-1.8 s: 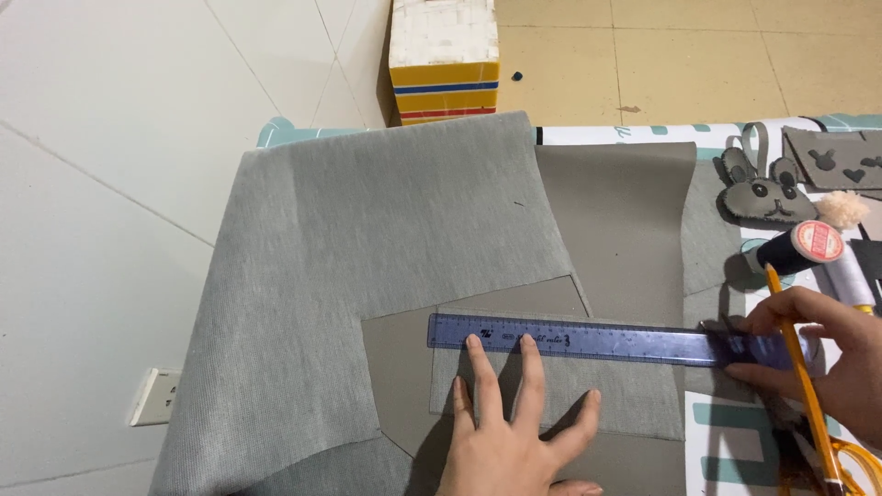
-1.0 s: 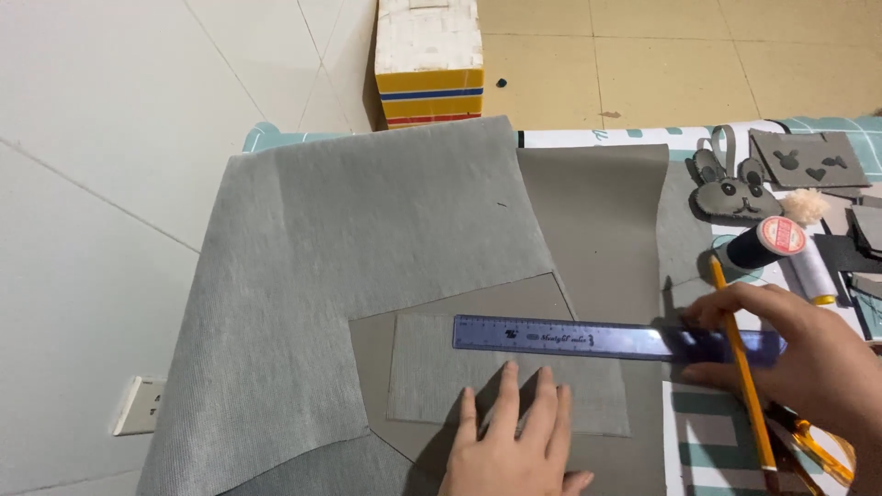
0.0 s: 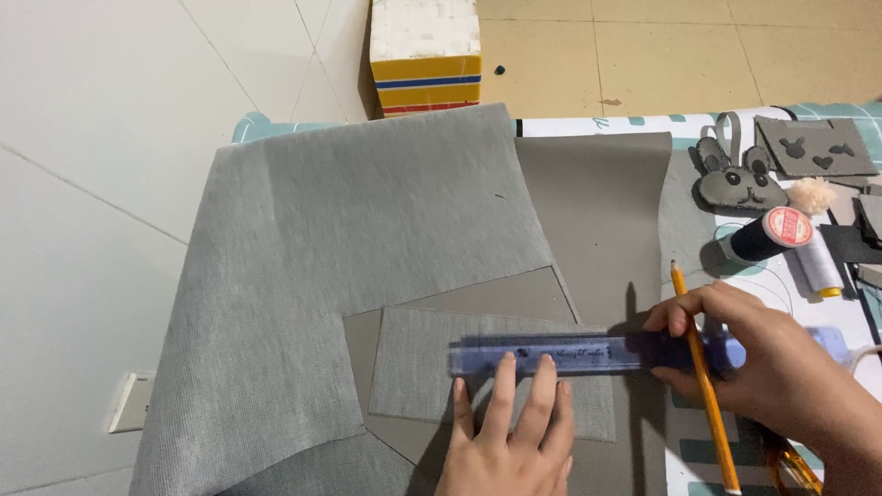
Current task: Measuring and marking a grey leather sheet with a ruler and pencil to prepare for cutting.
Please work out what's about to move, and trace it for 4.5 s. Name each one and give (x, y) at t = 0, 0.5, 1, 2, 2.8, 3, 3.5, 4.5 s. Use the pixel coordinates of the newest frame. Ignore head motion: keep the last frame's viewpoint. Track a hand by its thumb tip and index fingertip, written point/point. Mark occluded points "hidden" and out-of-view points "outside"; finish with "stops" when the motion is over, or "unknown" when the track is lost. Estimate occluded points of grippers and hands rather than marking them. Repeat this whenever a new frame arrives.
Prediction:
transparent blue ruler: (648, 353) (671, 344) (683, 344) (686, 348) (696, 349) (697, 350) (697, 357) (718, 363)
orange pencil: (704, 378) (737, 374) (731, 377) (739, 378) (736, 388) (737, 390) (742, 395) (758, 382)
left hand: (566, 454)/(562, 389) (565, 448)/(564, 391) (564, 449)/(564, 392) (564, 456)/(563, 390) (561, 459)/(564, 390) (559, 458)/(564, 389) (560, 456)/(564, 390) (574, 456)/(582, 383)
right hand: (658, 373)/(681, 339) (693, 374)/(717, 341) (696, 372)/(710, 337) (699, 376)/(717, 343) (693, 378)/(707, 346) (690, 378)/(708, 347) (689, 377)/(720, 354) (694, 359)/(725, 339)

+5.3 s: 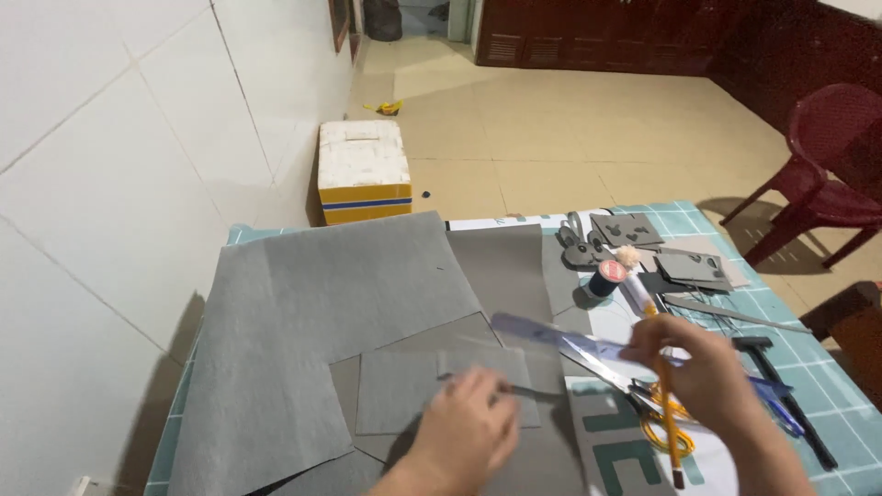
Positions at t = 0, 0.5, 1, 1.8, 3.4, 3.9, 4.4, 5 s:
transparent blue ruler: (628, 355) (678, 357) (640, 380) (697, 392) (641, 377) (604, 367) (641, 369) (631, 364)
orange pencil: (664, 393) (747, 426) (693, 418) (769, 449) (697, 415) (635, 363) (630, 355) (617, 355)
small grey leather rectangle: (444, 389) (469, 396) (492, 439) (578, 390) stops
left hand: (508, 418)/(502, 406) (464, 402)/(438, 346) (489, 383)/(463, 359) (451, 306)/(437, 315) unknown
right hand: (628, 361)/(643, 357) (729, 393)/(746, 404) (664, 395)/(686, 399) (729, 419)/(764, 434) (649, 384)/(673, 387) (590, 373)/(629, 341) (595, 349)/(634, 343) (582, 363)/(617, 341)

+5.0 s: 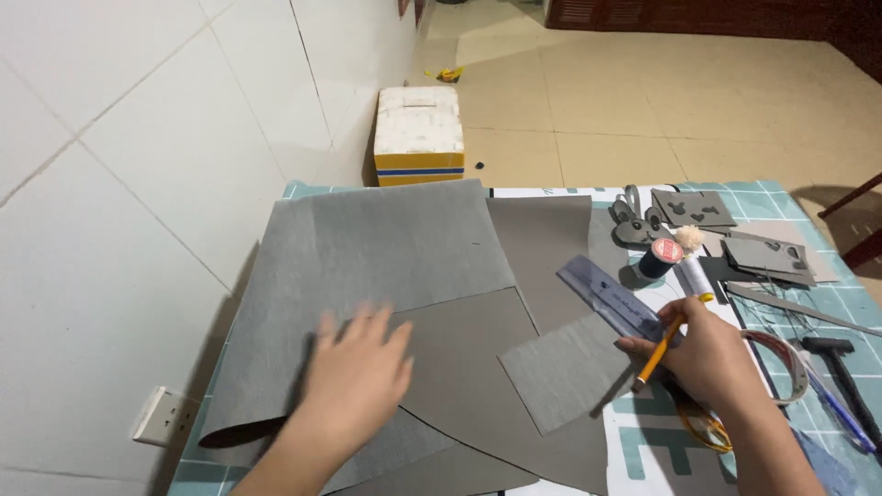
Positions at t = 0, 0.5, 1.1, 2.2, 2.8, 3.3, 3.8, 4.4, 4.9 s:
transparent blue ruler: (678, 354) (679, 340) (776, 315) (536, 342) (603, 339) (520, 355) (592, 323) (523, 343) (705, 260)
orange pencil: (663, 343) (655, 347) (818, 364) (509, 350) (574, 334) (486, 359) (581, 328) (481, 346) (701, 306)
small grey leather rectangle: (573, 369) (573, 369) (697, 348) (666, 357) stops
large grey leather sheet: (397, 280) (397, 278) (392, 274) (384, 356) (397, 345) stops
left hand: (401, 366)/(407, 320) (437, 306)/(457, 284) (434, 307)/(441, 294) (451, 439)/(452, 399) stops
right hand: (622, 346)/(665, 328) (633, 345)/(661, 310) (756, 346)/(767, 331) (516, 351)/(503, 313) (580, 336)/(569, 301) (484, 356)/(482, 331) (561, 329)/(573, 308) (491, 342)/(488, 324) (707, 297)/(706, 266)

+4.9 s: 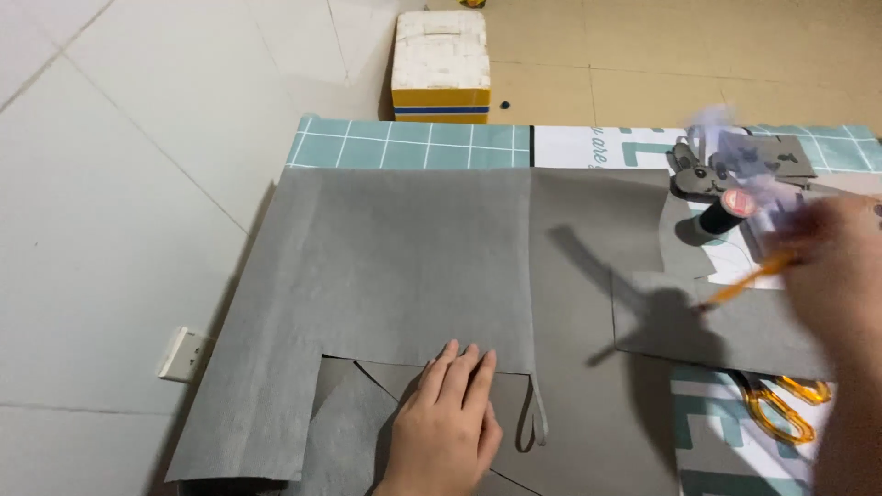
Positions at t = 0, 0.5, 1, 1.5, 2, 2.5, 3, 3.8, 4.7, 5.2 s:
transparent blue ruler: (786, 214) (876, 134) (619, 334) (579, 325) (582, 326) (585, 344) (585, 345) (586, 344) (592, 342) (606, 344)
orange pencil: (772, 266) (879, 296) (583, 342) (560, 346) (603, 350) (619, 377) (624, 383) (626, 380) (630, 384) (635, 383)
left hand: (485, 404)/(492, 356) (499, 419)/(518, 379) (542, 475)/(557, 450) (490, 421)/(506, 404) (489, 414)/(495, 381) (479, 407)/(481, 357) (477, 405)/(484, 358) (475, 405)/(483, 358) (475, 406)/(488, 358) (493, 403)/(502, 359)
right hand: (781, 257)/(786, 221) (792, 270)/(804, 232) (559, 349)/(549, 303) (540, 346)/(520, 307) (579, 344)/(560, 314) (580, 367)/(575, 345) (582, 369)/(587, 363) (585, 366)/(589, 367) (591, 369)/(595, 367) (585, 369)/(605, 363)

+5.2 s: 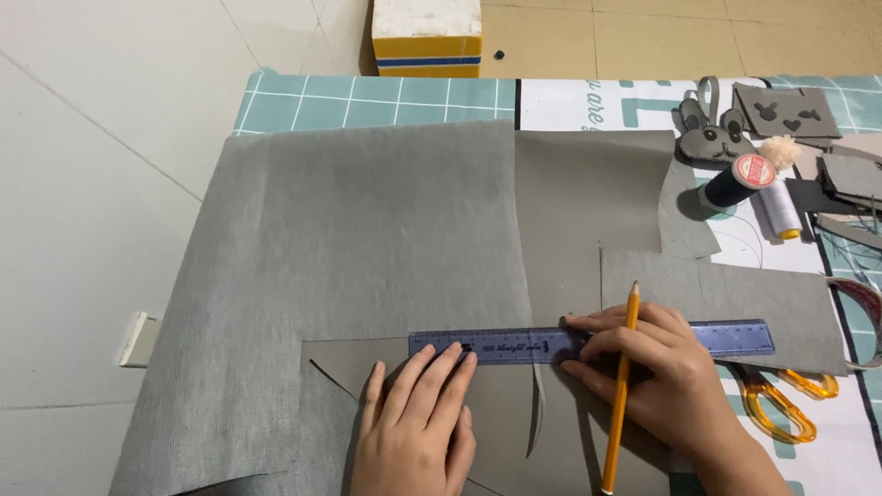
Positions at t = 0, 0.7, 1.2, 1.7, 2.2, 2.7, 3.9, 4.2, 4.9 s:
transparent blue ruler: (591, 343) (591, 339) (601, 334) stops
orange pencil: (622, 387) (624, 385) (632, 380) (638, 375) stops
right hand: (566, 369)/(589, 364) (572, 361)/(590, 363) (580, 361)/(600, 363) (582, 362)/(609, 356) stops

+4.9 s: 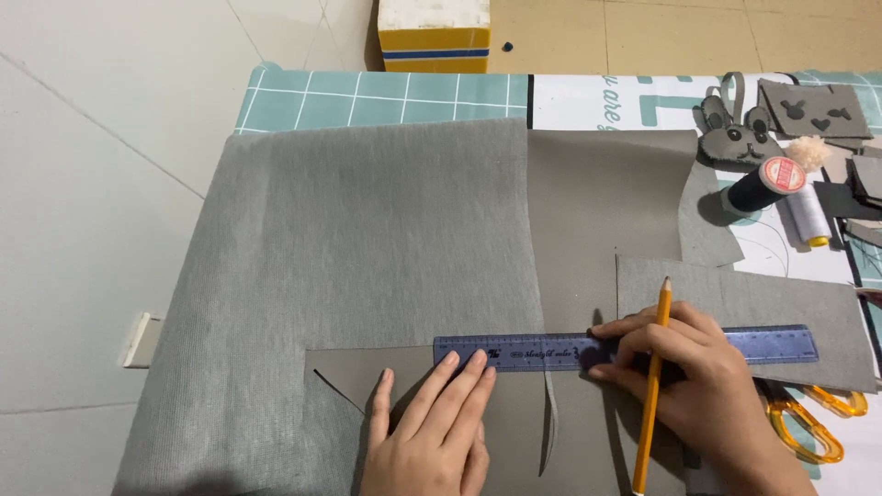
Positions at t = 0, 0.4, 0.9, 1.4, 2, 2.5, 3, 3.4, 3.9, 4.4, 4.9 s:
orange pencil: (652, 387) (651, 392) (650, 396) (651, 396) (652, 395) (650, 396) (626, 296) (590, 249) (618, 228) (617, 229) (624, 222)
left hand: (472, 420)/(493, 370) (524, 421)/(528, 361) (547, 438)/(528, 362) (544, 437)/(524, 357) (542, 436)/(534, 360) (542, 437)/(534, 361) (541, 441)/(531, 365) (537, 443)/(529, 368) (536, 439)/(531, 368) (534, 434)/(531, 366) (534, 431)/(529, 365)
right hand: (593, 377)/(626, 371) (592, 375)/(624, 374) (592, 379)/(626, 375) (592, 379)/(624, 376) (592, 375)/(627, 374) (593, 378)/(624, 375) (526, 269)/(494, 299) (505, 224)/(491, 259) (548, 191)/(540, 222) (546, 194)/(531, 225) (571, 189)/(548, 219)

